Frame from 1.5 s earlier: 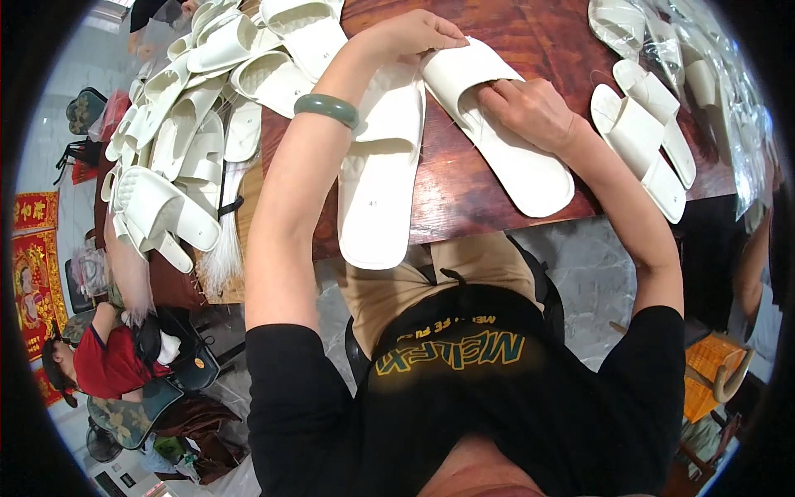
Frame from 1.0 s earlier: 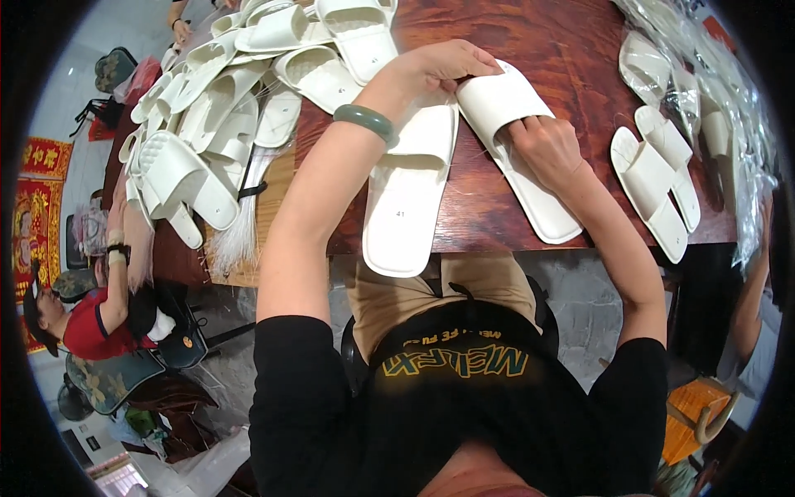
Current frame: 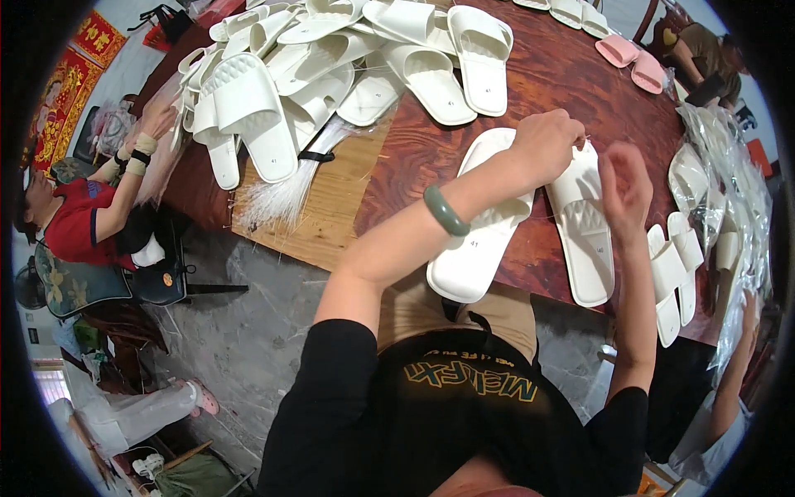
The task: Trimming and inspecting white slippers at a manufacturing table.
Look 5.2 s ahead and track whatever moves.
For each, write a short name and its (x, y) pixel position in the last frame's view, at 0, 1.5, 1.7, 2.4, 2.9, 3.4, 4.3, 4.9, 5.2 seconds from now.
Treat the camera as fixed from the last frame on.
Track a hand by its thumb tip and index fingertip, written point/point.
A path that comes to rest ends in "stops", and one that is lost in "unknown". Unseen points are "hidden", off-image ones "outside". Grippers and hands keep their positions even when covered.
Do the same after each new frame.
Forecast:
thin clear plastic tie: (586, 140) (554, 133) stops
left hand: (569, 143)/(573, 143) (547, 132)/(553, 143) (548, 132)/(555, 143) (550, 135)/(555, 147) (549, 134)/(554, 146) (549, 134)/(554, 147) (554, 137)/(554, 147) (547, 129)/(551, 137) (547, 129)/(551, 136)
right hand: (603, 156)/(605, 151) (565, 142)/(564, 133) (564, 142)/(563, 134) (564, 142)/(563, 134) stops

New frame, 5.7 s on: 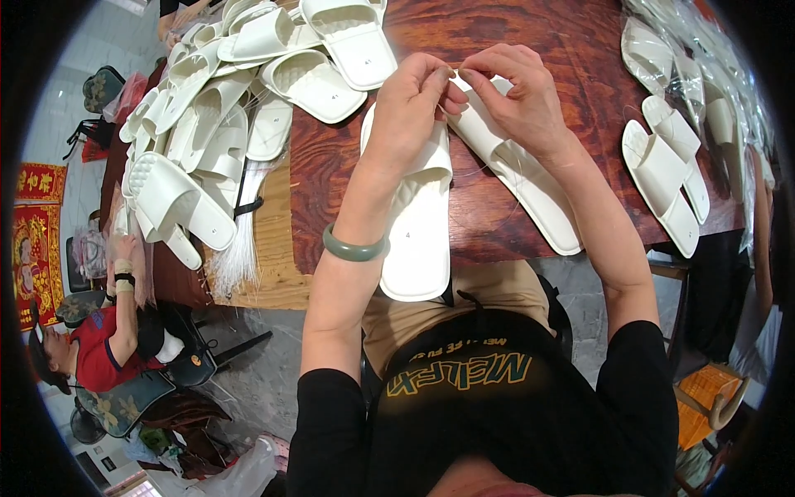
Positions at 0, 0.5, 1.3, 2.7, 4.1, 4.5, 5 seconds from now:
white slipper: (415, 203) (415, 203) (415, 203) (415, 203) (145, 130) (152, 109) (134, 127)
white slipper: (515, 164) (515, 164) (515, 164) (512, 150) (157, 115) (164, 95) (152, 117)
left hand: (443, 71)/(452, 77) (439, 70)/(451, 77) (443, 69)/(453, 76) (133, 469)/(141, 467) (116, 110)/(110, 103) (142, 125)/(138, 122) (259, 54)/(249, 58)
right hand: (471, 73)/(471, 69) (471, 73)/(471, 69) (471, 74)/(471, 70) (464, 74)/(457, 77) (481, 75)/(481, 76) (475, 84)/(477, 83) (473, 85)/(474, 82)

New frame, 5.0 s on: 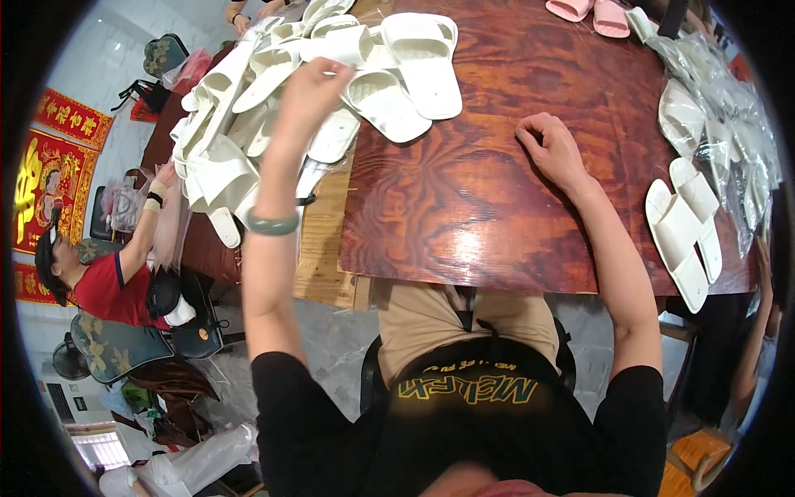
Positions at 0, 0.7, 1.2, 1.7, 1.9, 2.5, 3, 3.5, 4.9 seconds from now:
white slipper: (340, 47) (351, 45) (383, 33) (453, 191) (450, 188) (443, 185) (443, 197) (443, 197) (453, 206)
white slipper: (424, 62) (427, 62) (469, 80) (535, 191) (525, 197) (527, 200) (521, 216) (522, 222) (536, 217)
thin clear plastic tie: hidden hidden hidden hidden hidden hidden hidden (501, 136) (470, 149)
left hand: (343, 66)/(331, 66) (365, 58)/(317, 58) (380, 43)/(353, 33) (426, 176)/(431, 140) (423, 187)/(426, 147) (414, 184)/(417, 135) (458, 148)/(452, 121) (492, 151)/(483, 142) (442, 191)/(435, 198)
right hand: (523, 132)/(524, 129) (446, 80)/(460, 86) (489, 80)/(480, 92) (558, 192)/(560, 207) (556, 204)/(574, 213) (507, 125)/(509, 134) (505, 145)/(499, 129) (505, 145)/(502, 141) (478, 145)/(465, 142)

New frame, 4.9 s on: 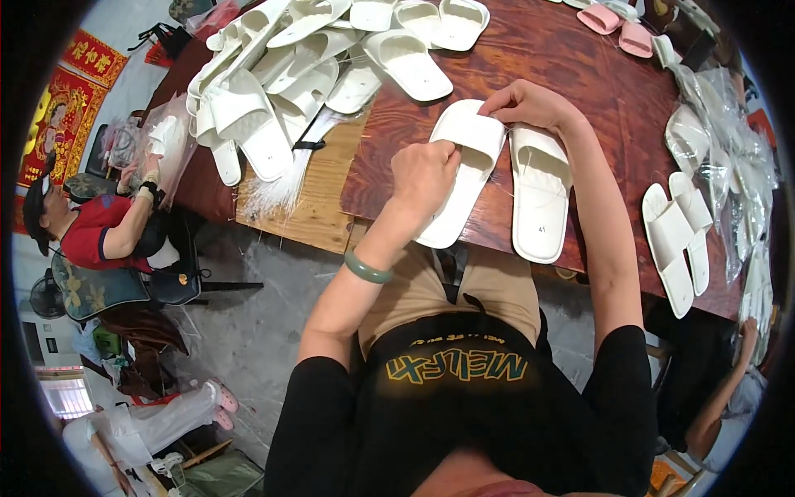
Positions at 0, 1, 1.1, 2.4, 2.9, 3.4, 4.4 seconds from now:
white slipper: (462, 170) (445, 167) (441, 160) (475, 168) stops
thin clear plastic tie: (487, 122) hidden hidden hidden hidden hidden (505, 103)
left hand: (454, 154)/(446, 160) (454, 154)/(448, 156) (449, 153)/(441, 154) (470, 89)/(482, 94) (473, 92)/(484, 92) (486, 89)/(501, 98) (502, 99)/(515, 113)
right hand: (495, 120)/(482, 116) (477, 110)/(476, 108) (476, 96)/(475, 99) (475, 135)/(471, 118) (473, 137)/(472, 122) (489, 132)/(483, 112) (512, 106)/(513, 95)

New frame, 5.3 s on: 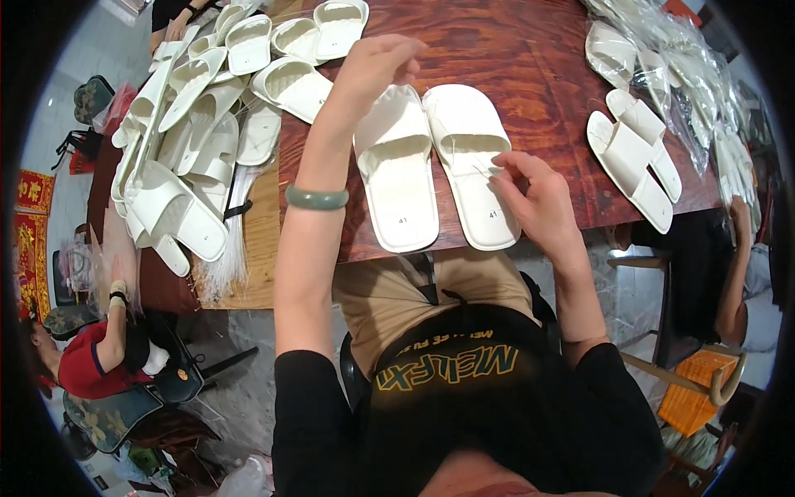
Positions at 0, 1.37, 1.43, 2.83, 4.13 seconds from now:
white slipper: (472, 164) (480, 165) (475, 162) (454, 185) (454, 185)
thin clear plastic tie: (478, 168) hidden hidden hidden (404, 65)
left hand: (414, 43)/(424, 48) (453, 135)/(465, 136) (450, 134)/(455, 133) (428, 50)/(429, 54) (448, 123)/(467, 112)
right hand: (502, 180)/(501, 164) (495, 149)/(484, 118) (490, 151)/(467, 126) (431, 68)/(415, 61) (393, 74)/(394, 104)

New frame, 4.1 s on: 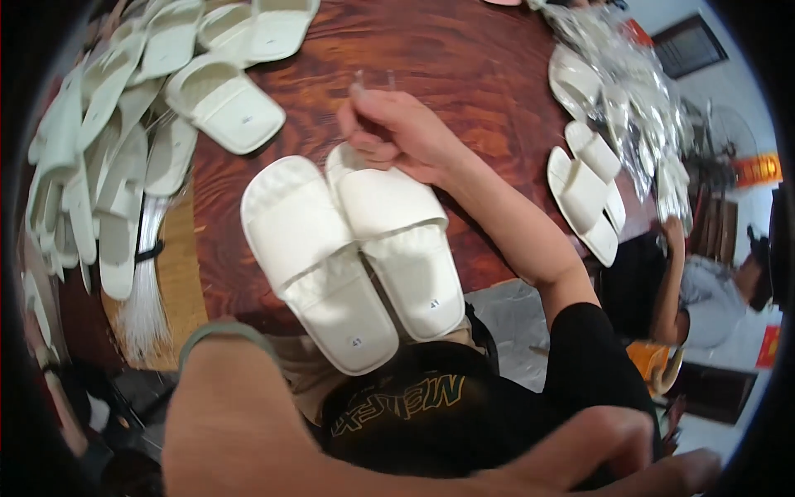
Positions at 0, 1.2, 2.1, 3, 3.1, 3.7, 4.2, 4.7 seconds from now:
thin clear plastic tie: (375, 82) (401, 99) (372, 105) (350, 99) (350, 99) (345, 98) (416, 72) (368, 111)
left hand: (507, 257)/(504, 210) (340, 92)/(351, 98) (381, 134)/(390, 144) (364, 131)/(374, 140) (353, 142)/(362, 148) (355, 134)/(365, 141) (349, 99)/(366, 105) (341, 101)/(360, 102)
right hand: (358, 90)/(355, 131) (436, 92)/(423, 109) outside unknown

